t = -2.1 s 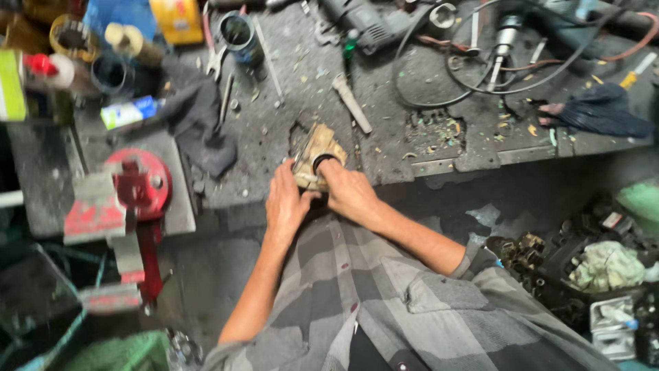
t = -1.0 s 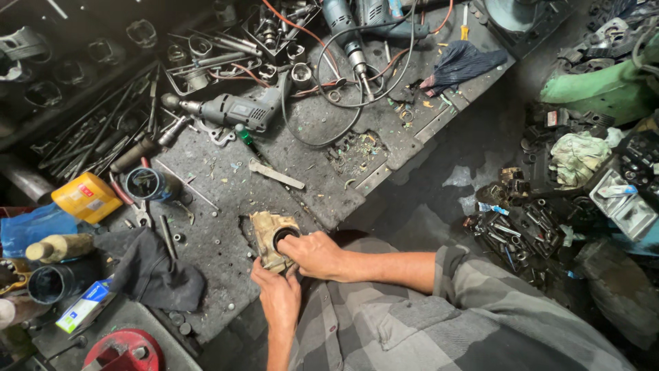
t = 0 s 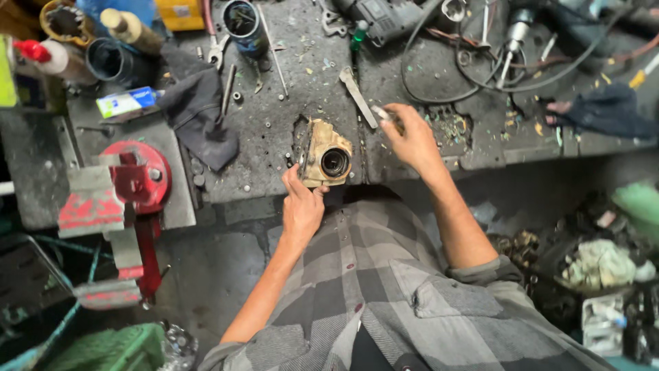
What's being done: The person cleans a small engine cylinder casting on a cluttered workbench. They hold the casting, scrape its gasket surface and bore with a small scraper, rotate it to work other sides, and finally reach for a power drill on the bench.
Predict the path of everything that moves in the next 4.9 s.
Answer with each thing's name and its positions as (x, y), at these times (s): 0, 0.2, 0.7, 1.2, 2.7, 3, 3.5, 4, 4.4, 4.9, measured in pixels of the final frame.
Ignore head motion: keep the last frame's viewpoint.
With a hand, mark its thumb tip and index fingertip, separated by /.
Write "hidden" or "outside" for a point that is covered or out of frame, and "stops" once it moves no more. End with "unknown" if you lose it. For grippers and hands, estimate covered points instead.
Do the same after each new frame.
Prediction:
beige engine cylinder casting: (326, 156) (329, 145) (338, 143) (340, 162) (336, 158) (335, 158) (334, 156) (331, 156) (330, 151) (326, 152)
flat metal bar tool: (358, 98) (358, 98) (378, 94) (381, 150) (365, 139) (368, 142) (377, 132) (388, 119) (380, 133) (355, 133)
yellow-handled scraper knife: (386, 116) (401, 76) (409, 70) stops
left hand: (323, 184)/(295, 163) (332, 173)/(303, 158) (347, 171)/(315, 161) (339, 201)/(319, 154) (335, 193)/(313, 154) (336, 193)/(314, 154) (333, 190)/(310, 153) (329, 190)/(300, 154) (328, 183)/(297, 156) (326, 186)/(285, 157)
right hand: (383, 123)/(389, 107) (404, 92)/(419, 60) (385, 105)/(382, 99) (394, 165)/(392, 148) (382, 145)/(384, 136) (382, 145)/(381, 138) (377, 144)/(376, 132) (393, 135)/(394, 121) (377, 147)/(371, 128) (365, 146)/(357, 130)

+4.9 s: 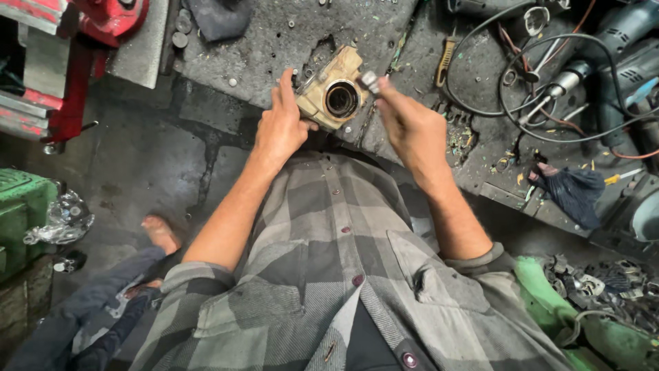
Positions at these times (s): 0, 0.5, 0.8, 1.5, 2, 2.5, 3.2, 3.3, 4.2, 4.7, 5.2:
beige engine cylinder casting: (333, 90) (333, 83) (331, 83) (330, 81) (332, 80) (331, 79) (331, 79) (334, 73) (344, 69) (345, 76) (349, 63)
flat metal bar tool: (374, 86) (382, 83) (375, 87) (384, 102) (410, 92) (385, 109) (405, 104) (397, 101) (382, 101) (374, 112) (394, 103)
left hand: (313, 126)/(288, 69) (315, 121)/(285, 64) (313, 123)/(283, 66) (314, 121)/(283, 64) (314, 120)/(284, 63) (313, 121)/(283, 63) (312, 119)/(283, 68) (326, 117)/(295, 74) (325, 116)/(324, 26) (325, 120)/(329, 34) (332, 108)/(336, 21)
right hand: (383, 101)/(387, 78) (382, 93)/(384, 70) (381, 100)/(381, 81) (386, 114)/(390, 96) (402, 109)/(414, 87) (384, 124)/(391, 109) (395, 119)/(404, 105) (391, 120)/(402, 104) (378, 115)/(393, 92) (368, 126)/(382, 102) (403, 103)/(384, 96)

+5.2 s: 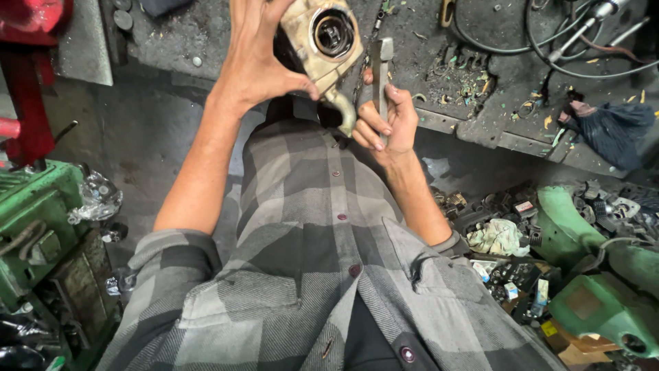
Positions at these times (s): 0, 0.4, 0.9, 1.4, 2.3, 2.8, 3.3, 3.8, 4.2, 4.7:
beige engine cylinder casting: (321, 43) (338, 47) (310, 61) (308, 61) (305, 61) (303, 61) (300, 50) (304, 59) (302, 60) (309, 59)
flat metal bar tool: (382, 85) (387, 77) (372, 68) (351, 61) (339, 60) (336, 65) (336, 70) (377, 32) (344, 53) (379, 22)
left hand: (312, 96)/outside (345, 111)/(328, 25) (328, 103)/(262, 43) (325, 104)/(269, 46) (325, 102)/(268, 47) (322, 104)/(268, 47) (305, 91)/(264, 38) (303, 92)/(269, 47) (302, 94)/(267, 49) (306, 93)/(274, 48)
right hand: (392, 83)/(369, 78) (392, 92)/(384, 68) (370, 91)/(381, 57) (361, 84)/(366, 53) (345, 90)/(348, 54) (349, 87)/(348, 58) (353, 80)/(351, 59) (380, 57)/(385, 36) (362, 63)/(362, 43) (383, 48)/(383, 24)

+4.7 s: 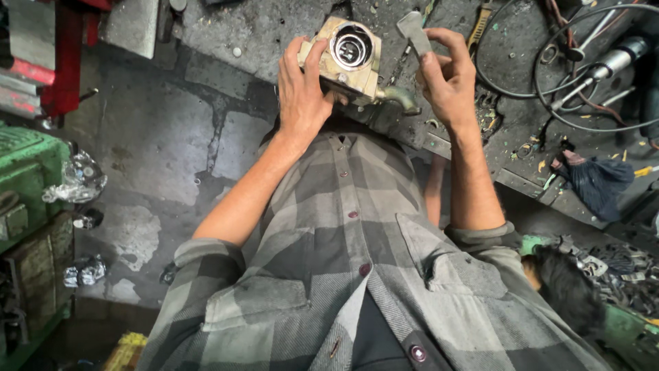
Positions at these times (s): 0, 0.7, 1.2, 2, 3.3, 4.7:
beige engine cylinder casting: (348, 60) (355, 58) (361, 55) (372, 54) (383, 41) (348, 50)
flat metal bar tool: (418, 37) (399, 54) (412, 28) (415, 14) outside outside
left hand: (336, 93)/(321, 42) (342, 89)/(330, 38) (348, 88)/(337, 35) (357, 86)/(347, 35) (365, 77)/(354, 20) (340, 87)/(318, 31)
right hand: (418, 61)/(421, 40) (420, 53)/(419, 44) (430, 35)/(436, 19) (436, 17)/(435, 5) outside (462, 31)/outside

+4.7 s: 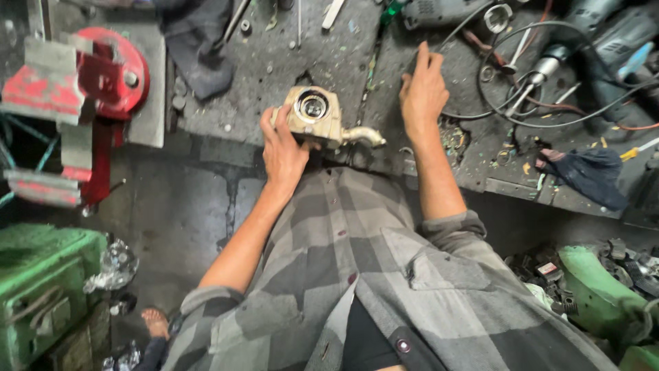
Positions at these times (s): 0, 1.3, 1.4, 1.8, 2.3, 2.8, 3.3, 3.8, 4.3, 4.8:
beige engine cylinder casting: (314, 114) (314, 113) (313, 111) (308, 110) (308, 109) (315, 107) (332, 108) stops
yellow-handled scraper knife: hidden (315, 123) (313, 122) (306, 124) (310, 118) (328, 112) hidden hidden hidden hidden
left hand: (316, 143)/(285, 107) (336, 142)/(302, 89) (335, 140)/(299, 87) (327, 139)/(294, 84) (328, 139)/(295, 83) (335, 131)/(302, 80) (345, 121)/(319, 79) (356, 119)/(330, 83) (351, 126)/(327, 82) (354, 116)/(330, 85)
right hand: (407, 79)/(425, 44) (332, 136)/(331, 129) (331, 136)/(332, 130) (326, 134)/(333, 135) (330, 138)/(337, 140) (345, 126)/(348, 119) (348, 127)/(355, 122) (357, 123)/(367, 117) (352, 129)/(359, 123) (354, 124)/(366, 120)

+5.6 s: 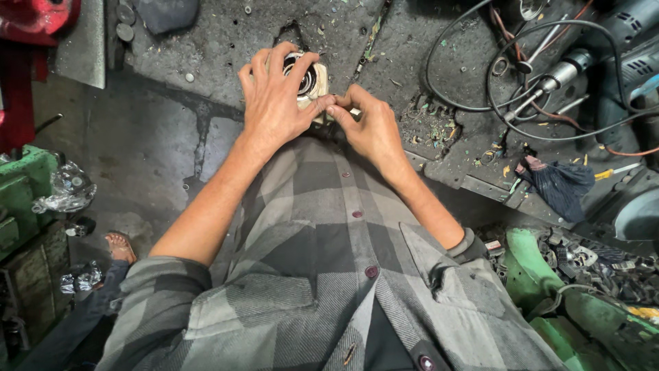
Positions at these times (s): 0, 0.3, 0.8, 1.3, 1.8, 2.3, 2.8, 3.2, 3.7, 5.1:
left hand: (332, 104)/(313, 59) (332, 104)/(310, 52) (333, 98)/(307, 55) (329, 101)/(308, 48) (327, 100)/(306, 48) (328, 100)/(311, 50) (324, 102)/(308, 44) (327, 99)/(310, 51) (328, 89)/(312, 54) (337, 95)/(316, 60)
right hand: (331, 108)/(343, 105) (329, 110)/(342, 107) (329, 105)/(342, 108) (332, 107)/(341, 105) (329, 107)/(341, 103) (326, 105)/(337, 103) (325, 105)/(337, 101) (328, 103)/(338, 100) (329, 95)/(342, 92) (332, 102)/(346, 100)

